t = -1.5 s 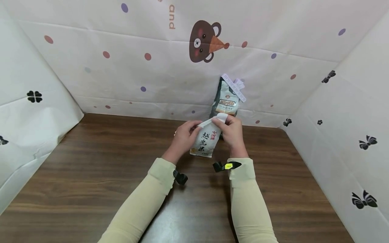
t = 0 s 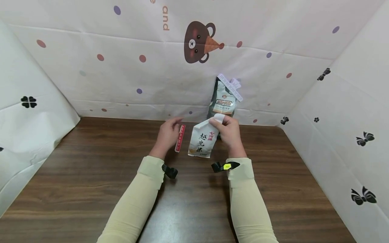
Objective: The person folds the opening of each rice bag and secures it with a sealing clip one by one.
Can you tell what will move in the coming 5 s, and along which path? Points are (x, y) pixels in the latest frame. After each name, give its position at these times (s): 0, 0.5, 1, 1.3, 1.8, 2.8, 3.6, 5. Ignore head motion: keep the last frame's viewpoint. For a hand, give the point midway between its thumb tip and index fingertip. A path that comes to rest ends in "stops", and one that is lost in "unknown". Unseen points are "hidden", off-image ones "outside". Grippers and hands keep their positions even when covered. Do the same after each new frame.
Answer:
left hand: (180, 121) (178, 124) (177, 126) (176, 128) (176, 130) (176, 138) (176, 135) (175, 127)

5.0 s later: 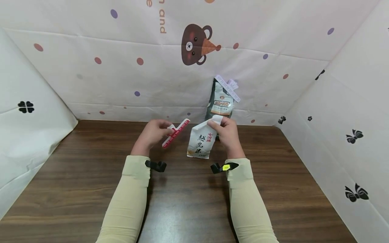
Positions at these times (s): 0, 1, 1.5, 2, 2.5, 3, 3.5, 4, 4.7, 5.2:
red and white sealing clip: (176, 133) (176, 136) (177, 136) (179, 137) (181, 137) (183, 137) (185, 137) (186, 136) (189, 134) (191, 134)
left hand: (173, 129) (174, 131) (174, 131) (175, 131) (177, 132) (181, 132) (182, 131) (184, 130) (188, 129) (189, 128)

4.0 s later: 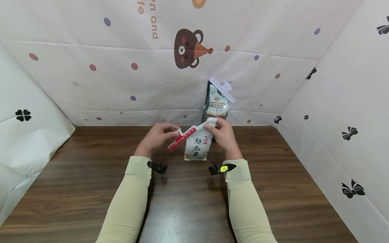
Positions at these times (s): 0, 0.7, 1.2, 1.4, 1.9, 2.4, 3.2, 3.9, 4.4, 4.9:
red and white sealing clip: (182, 138) (185, 136) (186, 136) (187, 135) (188, 135) (190, 134) (194, 133) (196, 132) stops
left hand: (180, 133) (183, 131) (185, 130) (185, 130) (186, 129) (189, 128) (193, 126) (195, 125) stops

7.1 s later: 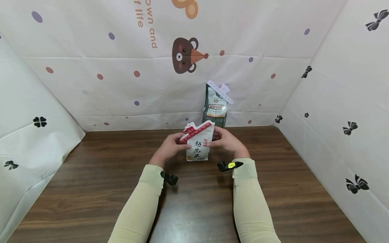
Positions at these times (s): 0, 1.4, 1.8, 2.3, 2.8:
white rice bag: (199, 143) (185, 136) (180, 130) (174, 125) (172, 122)
red and white sealing clip: (196, 132) (181, 122) (176, 117) (169, 113) (167, 111)
left hand: (192, 143) (178, 132) (172, 126) (166, 122) (164, 120)
right hand: (207, 138) (192, 129) (186, 123) (179, 118) (177, 116)

